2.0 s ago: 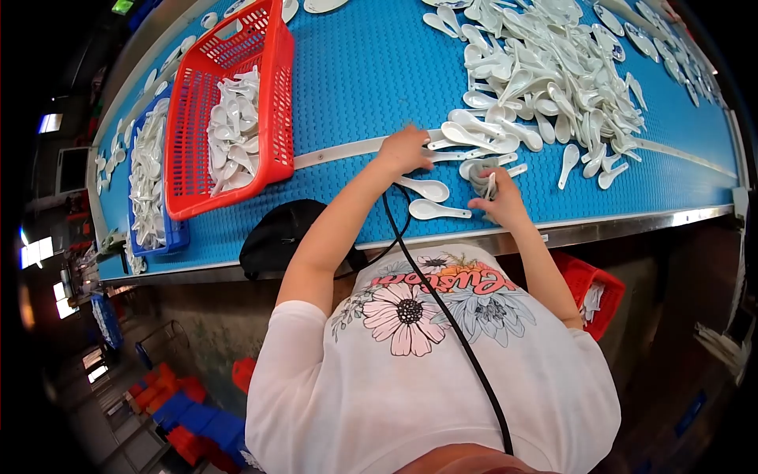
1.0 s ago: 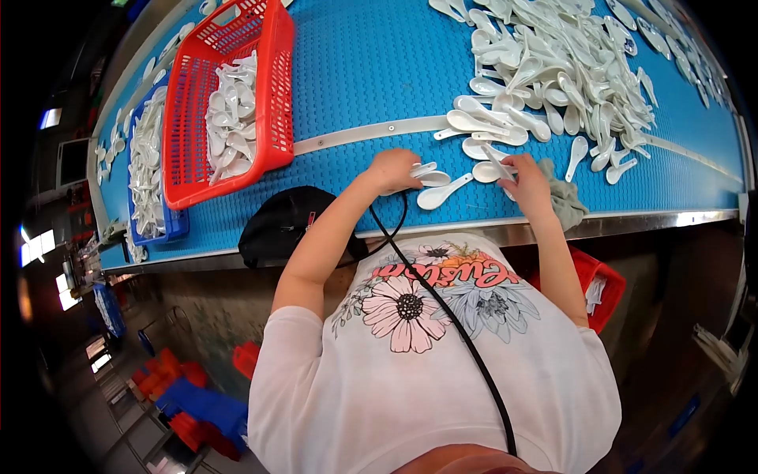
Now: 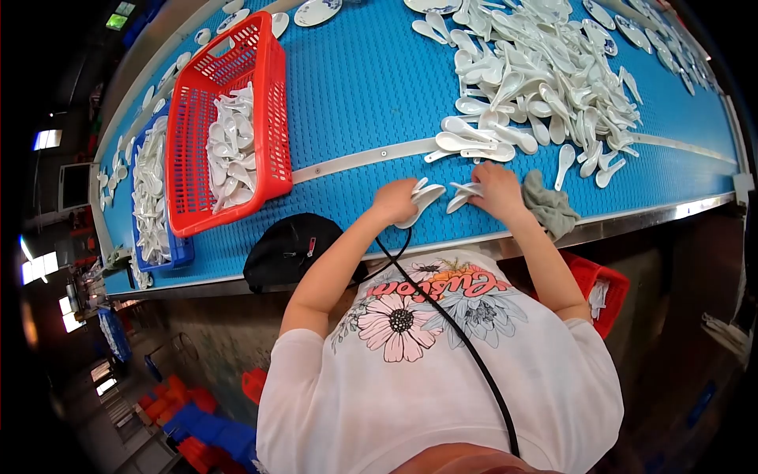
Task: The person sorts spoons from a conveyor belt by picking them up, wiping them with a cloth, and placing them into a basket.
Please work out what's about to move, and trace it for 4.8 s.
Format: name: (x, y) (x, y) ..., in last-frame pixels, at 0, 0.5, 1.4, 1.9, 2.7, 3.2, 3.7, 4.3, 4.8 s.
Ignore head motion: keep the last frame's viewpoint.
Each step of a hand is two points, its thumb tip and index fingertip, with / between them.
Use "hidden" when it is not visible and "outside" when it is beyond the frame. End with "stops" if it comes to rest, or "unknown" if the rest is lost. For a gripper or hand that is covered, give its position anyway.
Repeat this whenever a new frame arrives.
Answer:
green-grey cloth: (547, 205) (547, 205) (547, 205) (547, 205) (531, 200) (551, 210) stops
bunch of white spoons: (420, 200) (406, 177) hidden hidden hidden hidden hidden hidden hidden
small bunch of white spoons: hidden hidden (453, 146) (392, 201) (229, 170) hidden hidden hidden hidden
white spoon with orange stain: hidden hidden hidden hidden (447, 149) (447, 149) (421, 150) (612, 223) (578, 299)
white ceramic spoon: hidden hidden hidden hidden hidden hidden (476, 192) (485, 191) (503, 197)
left hand: (415, 206)/(415, 191) (405, 172)/(413, 160) (200, 162)/(197, 164) (378, 166)/(395, 169) (224, 147)/(230, 139) (412, 139)/(395, 119) (390, 150)/(396, 150) (452, 186)/(453, 154) (498, 183)/(491, 180)
right hand: (475, 200)/(475, 176) (408, 183)/(420, 160) (467, 165)/(465, 153) (439, 168)/(443, 152) (542, 186)/(547, 175) (503, 159)/(505, 143) (489, 192)/(489, 179) (618, 234)/(616, 220) (578, 303)/(575, 297)

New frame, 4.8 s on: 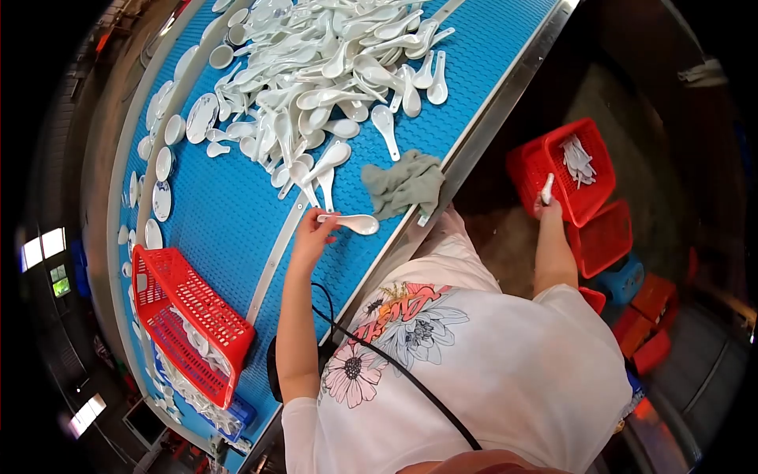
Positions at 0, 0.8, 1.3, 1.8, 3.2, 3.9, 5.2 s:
green-grey cloth: (404, 186) (386, 190) (398, 146) (315, 208) (297, 300) (339, 194) (309, 249)
bunch of white spoons: hidden hidden (310, 225) (286, 264) (258, 275) (269, 287) (282, 301)
left hand: (338, 217)/(334, 218) (337, 168)/(306, 158) (310, 207)/(308, 210) (252, 273)/(284, 247) (233, 284)/(260, 261) (256, 285)/(256, 264) (248, 284)/(279, 272)
right hand: (550, 194)/(543, 191) (407, 185)/(393, 175) (398, 118)/(383, 138) (322, 218)/(311, 196) (322, 300)/(287, 297) (325, 195)/(316, 191) (306, 261)/(300, 251)

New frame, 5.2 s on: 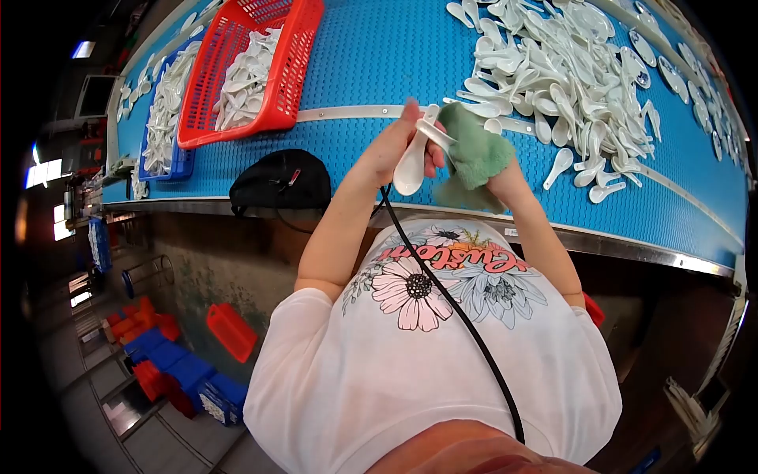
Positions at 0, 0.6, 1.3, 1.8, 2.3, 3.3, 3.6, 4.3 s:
green-grey cloth: (474, 154) (476, 161) (440, 161) (472, 144) (463, 147) (499, 146) (505, 145) (483, 118)
bunch of white spoons: (417, 149) (429, 144) (426, 123) (428, 161) (424, 162) (422, 150) (422, 148) (389, 127)
left hand: (423, 106)/(444, 134) (432, 119)/(431, 132) (404, 105)/(426, 112) (445, 120)/(446, 140) (440, 122)/(441, 141) (391, 104)/(416, 126) (398, 101)/(424, 121) (367, 99)/(382, 106)
right hand: (463, 157)/(461, 145) (465, 148)/(463, 133) (422, 157)/(416, 141) (451, 145)/(450, 134) (442, 150)/(442, 133) (489, 155)/(492, 138) (498, 143)/(503, 128) (470, 131)/(476, 117)

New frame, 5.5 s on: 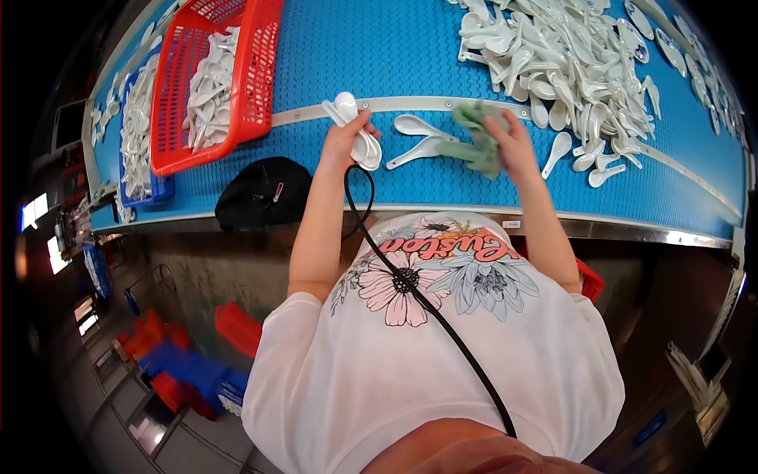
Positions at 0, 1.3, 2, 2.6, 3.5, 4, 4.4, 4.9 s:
green-grey cloth: (480, 139) (488, 168) (500, 179) stops
bunch of white spoons: (356, 134) (387, 123) hidden hidden hidden hidden hidden hidden
white ceramic spoon: (557, 153) (557, 153) (557, 153) (553, 156) (614, 247) (553, 157) (574, 190) (562, 293)
white ceramic spoon: hidden hidden (540, 113) (540, 113) (512, 100) (541, 142) (569, 186) (558, 290)
left hand: (366, 112)/(367, 120) (389, 128)/(383, 113) (301, 85)/(287, 73) (466, 143)/(462, 126) (491, 99)/(485, 96) (528, 165)/(521, 152) (550, 211)/(552, 194) (520, 166)/(515, 155)
right hand: (487, 119)/(485, 110) (495, 181)/(503, 172) (520, 186)/(519, 177) (545, 174)/(549, 172) (598, 254)/(604, 243) (528, 170)/(524, 155) (561, 189)/(549, 183) (560, 287)/(558, 286)

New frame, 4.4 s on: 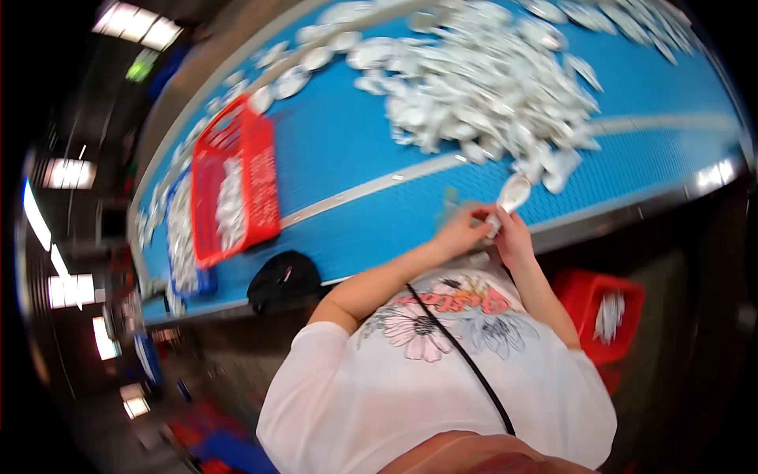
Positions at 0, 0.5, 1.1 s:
white ceramic spoon: (509, 199) (587, 314) hidden
white ceramic spoon: (509, 199) (584, 314) hidden
left hand: (493, 228)/(493, 213) (455, 202)/(452, 195) (465, 174)/(464, 155)
right hand: (500, 205)/(490, 205) (584, 310)/(582, 310) (602, 188)/(602, 184)

